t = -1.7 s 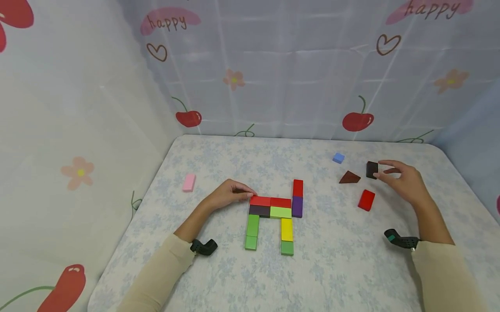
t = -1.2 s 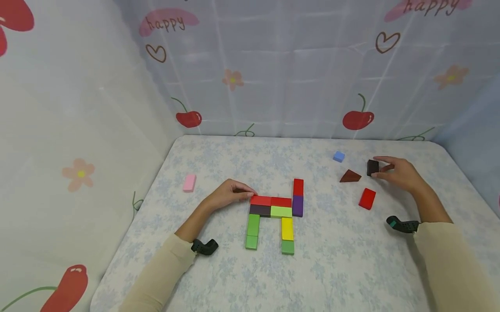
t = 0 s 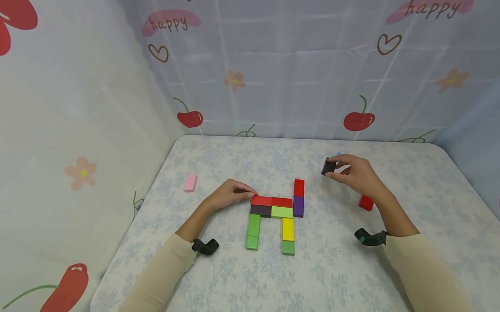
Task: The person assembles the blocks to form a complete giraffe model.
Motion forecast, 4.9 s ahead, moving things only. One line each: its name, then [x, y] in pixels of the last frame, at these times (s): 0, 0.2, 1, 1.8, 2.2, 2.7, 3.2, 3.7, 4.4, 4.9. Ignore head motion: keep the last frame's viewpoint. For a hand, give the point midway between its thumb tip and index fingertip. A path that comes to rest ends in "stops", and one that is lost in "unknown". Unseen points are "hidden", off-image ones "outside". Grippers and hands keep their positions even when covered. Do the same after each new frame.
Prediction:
black rectangular block: [329, 166] [317, 169] [311, 172] [302, 170] stops
right hand: [330, 169] [319, 170] [314, 170] [305, 168] [303, 170] [303, 172] [306, 170] [335, 168] [363, 180] [365, 192]

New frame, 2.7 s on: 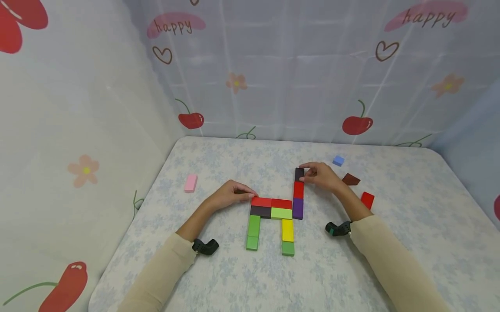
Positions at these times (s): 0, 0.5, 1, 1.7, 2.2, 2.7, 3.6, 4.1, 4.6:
red rectangular block: [367, 200] [367, 200] [367, 200] [367, 200] [365, 201] [366, 201] [364, 199] [365, 190] [359, 176]
right hand: [302, 174] [305, 171] [334, 170] [362, 182] [363, 194] [368, 200] [366, 203] [367, 193] [362, 179]

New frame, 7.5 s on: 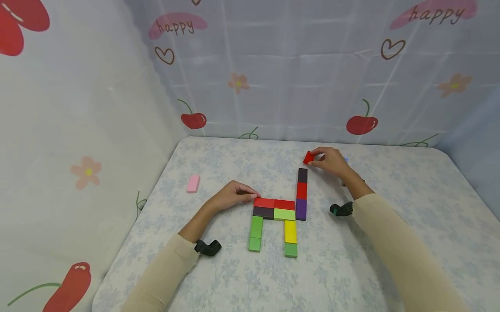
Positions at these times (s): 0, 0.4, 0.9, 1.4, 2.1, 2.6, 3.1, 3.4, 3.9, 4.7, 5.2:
right hand: [312, 159] [315, 156] [312, 157] [308, 158] [308, 159] [308, 159] [307, 159] [310, 156] [316, 156] [328, 152] [347, 153]

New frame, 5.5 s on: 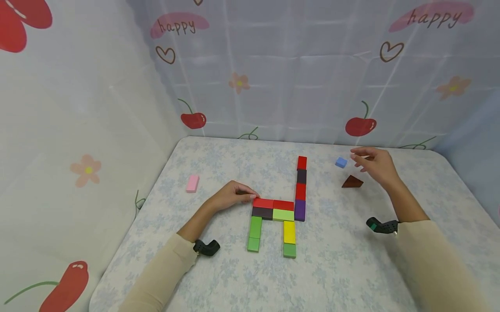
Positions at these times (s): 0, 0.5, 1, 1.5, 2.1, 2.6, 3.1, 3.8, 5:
small blue block: [341, 162] [340, 162] [338, 163] [335, 161] [315, 156] [310, 154] [303, 153] stops
right hand: [353, 153] [346, 159] [340, 163] [338, 162] [319, 157] [314, 153] [307, 152] [305, 152] [340, 152]

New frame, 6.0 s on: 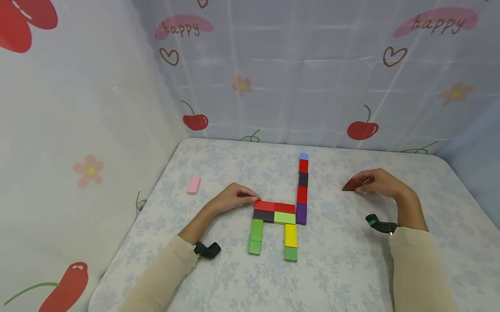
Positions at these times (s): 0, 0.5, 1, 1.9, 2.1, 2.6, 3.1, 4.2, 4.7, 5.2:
brown triangular block: [352, 185] [348, 186] [342, 186] [327, 163] [322, 159] [317, 157] stops
right hand: [355, 185] [350, 185] [346, 188] [331, 166] [326, 162] [322, 159] [321, 159] [320, 157] [330, 153] [337, 162]

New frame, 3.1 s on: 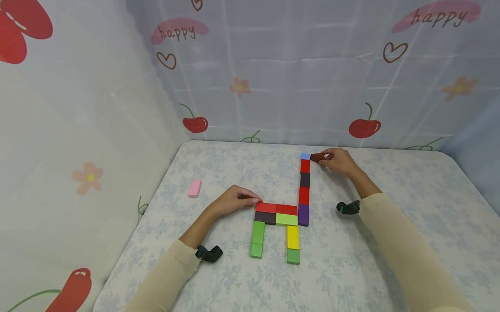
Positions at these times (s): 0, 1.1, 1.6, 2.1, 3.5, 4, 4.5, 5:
left hand: [261, 202] [260, 202] [261, 202] [261, 202] [261, 200] [248, 180] [207, 171] [198, 185]
right hand: [323, 159] [322, 156] [332, 152] [339, 162] [310, 205] stops

